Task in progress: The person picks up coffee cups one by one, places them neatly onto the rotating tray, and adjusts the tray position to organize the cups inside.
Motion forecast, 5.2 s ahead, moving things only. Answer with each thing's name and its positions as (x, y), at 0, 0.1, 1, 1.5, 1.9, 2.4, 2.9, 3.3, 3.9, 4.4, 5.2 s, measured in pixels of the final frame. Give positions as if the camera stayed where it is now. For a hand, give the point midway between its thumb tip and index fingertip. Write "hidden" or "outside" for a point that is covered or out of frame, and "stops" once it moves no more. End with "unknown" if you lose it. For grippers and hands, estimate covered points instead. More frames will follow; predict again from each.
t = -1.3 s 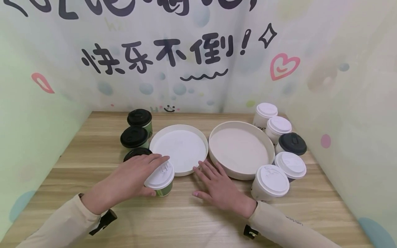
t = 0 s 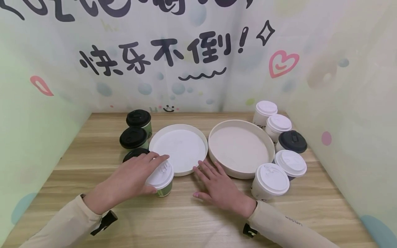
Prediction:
green paper cup with white lid: (160, 179) (160, 179) (169, 163) (176, 154) (181, 148) (184, 151) (184, 153) (183, 153) (183, 154) (183, 153) (169, 152)
left hand: (162, 173) (162, 173) (171, 158) (177, 150) (182, 144) (187, 147) (187, 150) (186, 151) (185, 151) (189, 151) (195, 185)

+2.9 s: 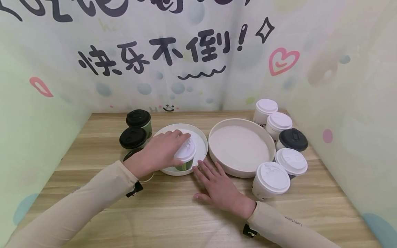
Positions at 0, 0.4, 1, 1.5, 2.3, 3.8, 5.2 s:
green paper cup with white lid: (183, 152) (182, 153) (182, 153) (182, 153) (153, 137) stops
left hand: (186, 149) (185, 150) (185, 150) (189, 151) (195, 185) (191, 185) (187, 184)

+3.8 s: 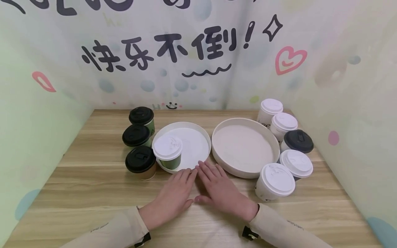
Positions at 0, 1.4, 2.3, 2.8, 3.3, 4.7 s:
left hand: (195, 185) (190, 184) (193, 184) (188, 184) (192, 184) (183, 179)
right hand: (195, 182) (198, 177) (196, 180) (200, 176) stops

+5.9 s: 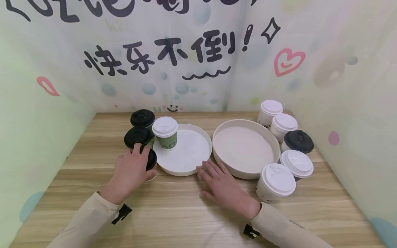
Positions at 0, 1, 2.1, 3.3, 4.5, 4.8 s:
brown paper cup with black lid: (143, 164) (148, 157) (166, 151) (167, 151) (160, 146) (160, 146)
left hand: (152, 160) (155, 150) (172, 143) (171, 145) (190, 185) (185, 184)

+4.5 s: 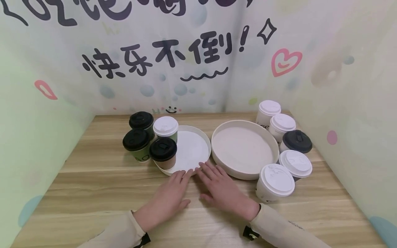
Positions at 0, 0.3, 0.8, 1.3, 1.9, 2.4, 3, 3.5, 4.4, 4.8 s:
left hand: (190, 185) (185, 184) (195, 186) (189, 183) (193, 184) (184, 181) (189, 182) (180, 180) (166, 166) (149, 140)

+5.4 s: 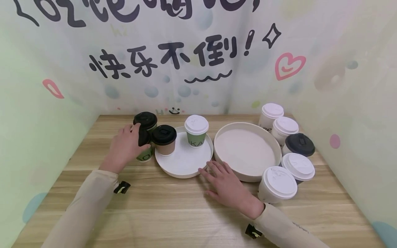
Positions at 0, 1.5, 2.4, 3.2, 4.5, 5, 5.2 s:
green paper cup with black lid: (140, 145) (139, 144) (139, 145) (154, 150) (173, 153) stops
left hand: (143, 134) (139, 133) (141, 134) (158, 140) (176, 145) stops

